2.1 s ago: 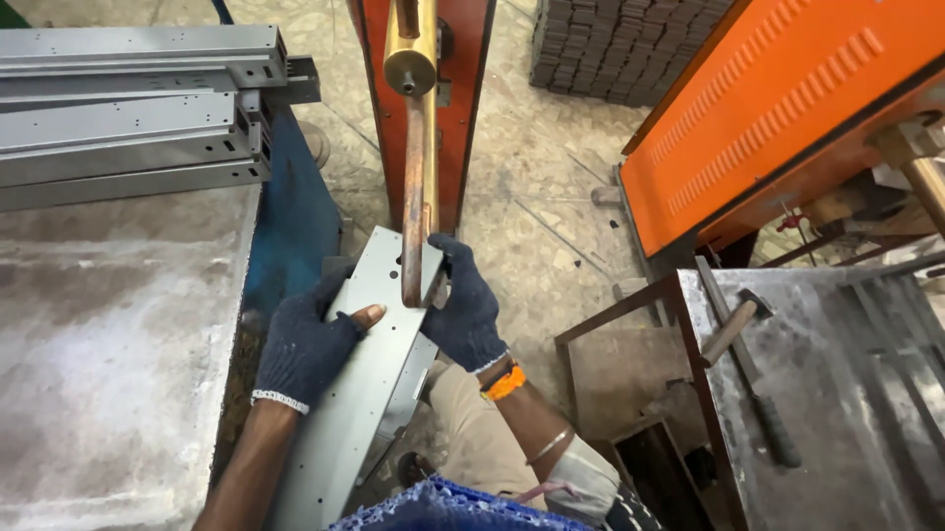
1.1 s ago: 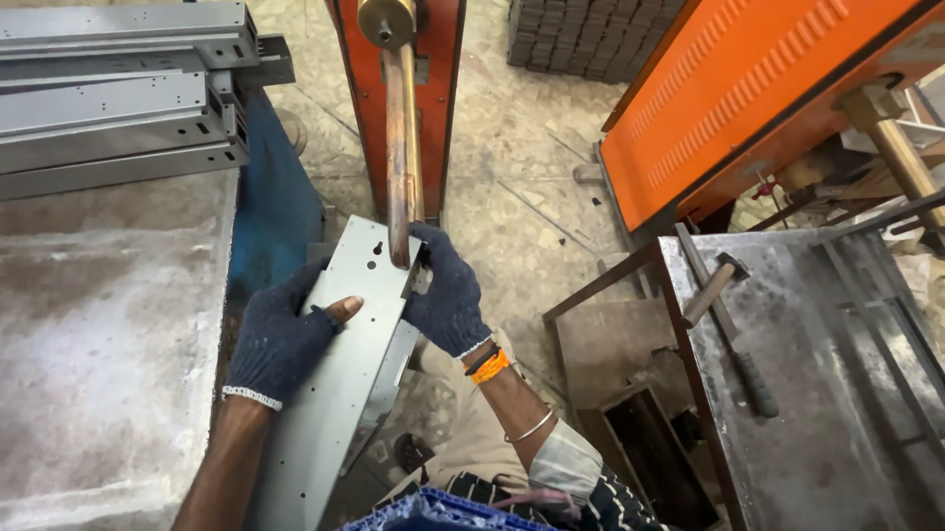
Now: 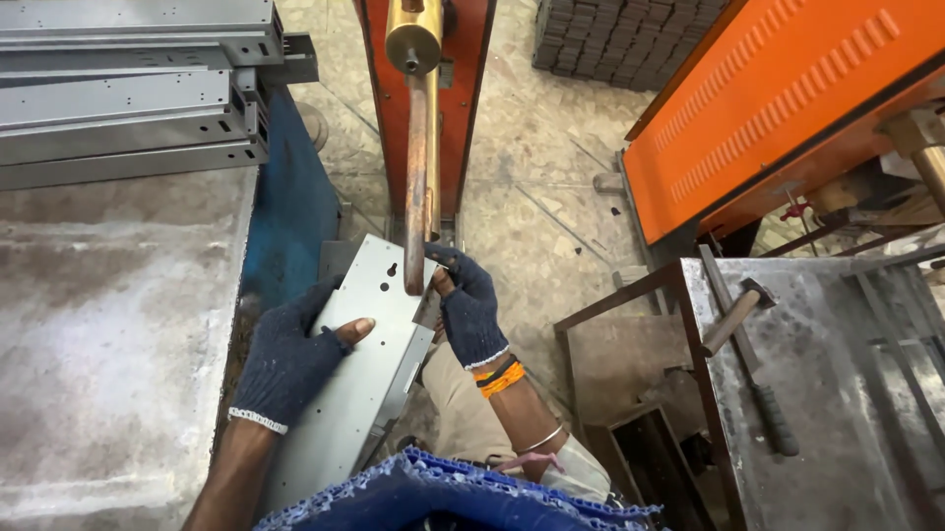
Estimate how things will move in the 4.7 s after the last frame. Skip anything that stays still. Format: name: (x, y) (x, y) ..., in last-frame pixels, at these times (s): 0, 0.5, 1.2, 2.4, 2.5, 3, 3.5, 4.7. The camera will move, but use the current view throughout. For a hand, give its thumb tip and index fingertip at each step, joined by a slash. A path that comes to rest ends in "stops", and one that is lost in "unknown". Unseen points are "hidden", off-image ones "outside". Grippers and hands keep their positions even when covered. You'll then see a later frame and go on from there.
grey sheet-metal frame: (354, 383) (346, 387) (343, 393) (336, 392) (336, 390) (339, 391) (336, 390) (305, 372)
left hand: (368, 322)/(349, 277) (369, 323)/(347, 276) (371, 326)/(347, 276) (364, 321)/(346, 271) (364, 320)/(346, 271) (364, 320)/(346, 271) (365, 314)/(347, 269) (354, 285)/(330, 248)
right hand: (434, 267)/(427, 251) (434, 269)/(426, 251) (436, 268)/(430, 253) (396, 312)/(431, 253) (395, 313)/(430, 253) (398, 311)/(434, 252) (407, 308)/(433, 248) (403, 331)/(439, 262)

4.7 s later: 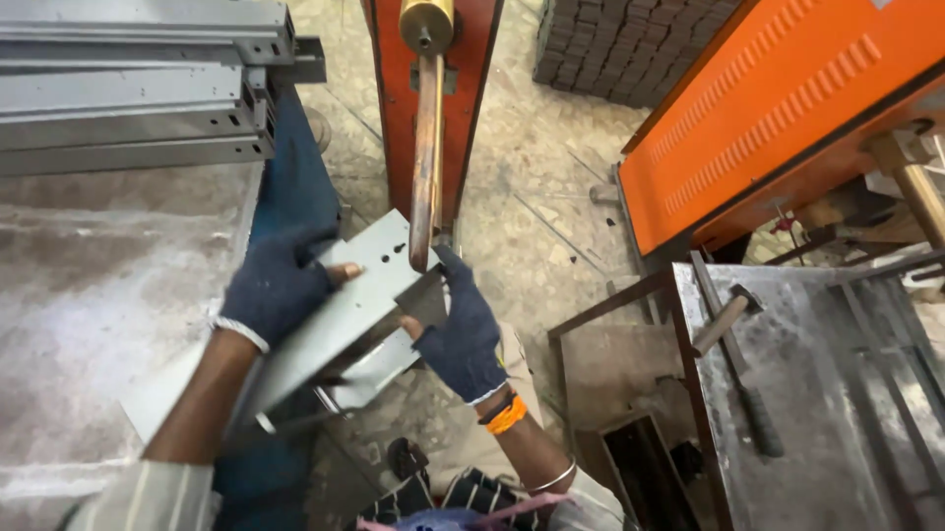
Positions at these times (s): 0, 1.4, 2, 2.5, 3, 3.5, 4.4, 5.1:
grey sheet-metal frame: (307, 351) (329, 395) (345, 435) (422, 463) (513, 392) outside outside outside
small flat metal strip: hidden hidden (487, 307) (506, 361) (606, 312) (669, 309) (776, 262) (764, 258)
left hand: (357, 271)/(335, 237) (358, 295)/(341, 299) (374, 343)/(361, 324) (496, 378)/(478, 383) (588, 333)/(565, 349) (658, 316)/(657, 334) (769, 271)/(760, 284) (756, 270)/(752, 280)
right hand: (402, 317)/(440, 250) (467, 309)/(460, 283) (512, 316)/(511, 310) (591, 395)/(579, 363) (596, 475)/(614, 452) (867, 480)/(932, 442) outside outside

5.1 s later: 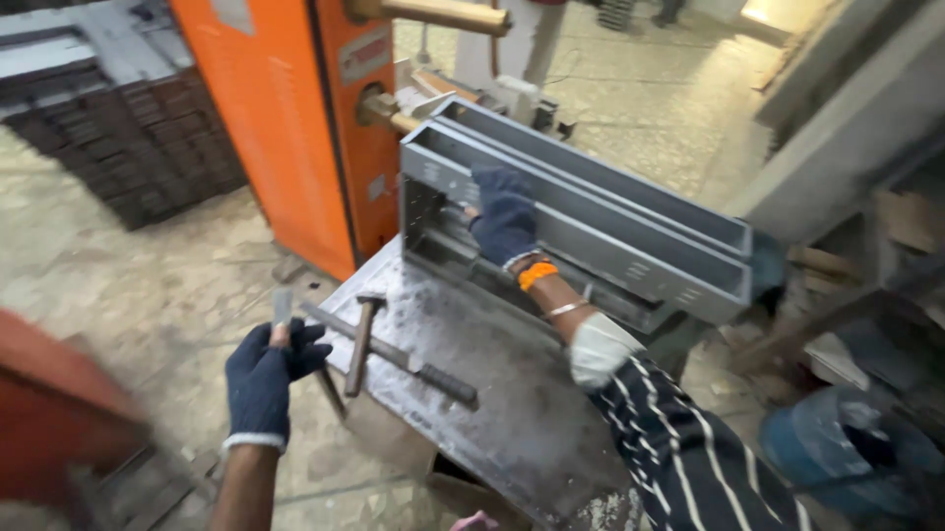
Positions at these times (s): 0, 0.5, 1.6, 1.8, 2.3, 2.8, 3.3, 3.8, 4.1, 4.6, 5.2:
grey sheet-metal frame: (561, 254) (494, 273) stops
long flat file with dark handle: (388, 353) (388, 353) (296, 466) outside outside outside outside outside outside outside outside
small flat metal strip: (281, 308) (247, 367) outside outside outside outside outside outside outside outside outside
left hand: (279, 326)/(298, 326) (249, 382)/(266, 375) outside outside outside outside outside outside outside outside outside
right hand: (469, 205)/(476, 177) (401, 231)/(412, 231) outside outside outside outside outside outside outside outside outside

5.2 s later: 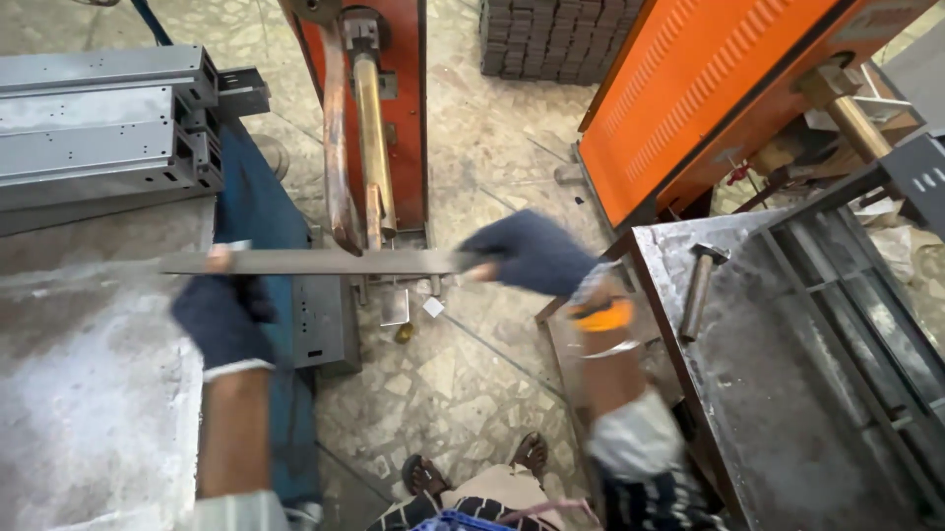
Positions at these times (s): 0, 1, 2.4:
long flat file with dark handle: (337, 263) (324, 275) (590, 334)
left hand: (213, 252)/(230, 270) (208, 265)/(231, 271) (524, 319)/(529, 320)
right hand: (477, 283)/(466, 252) (456, 296)/(445, 266) (633, 395)/(638, 378)

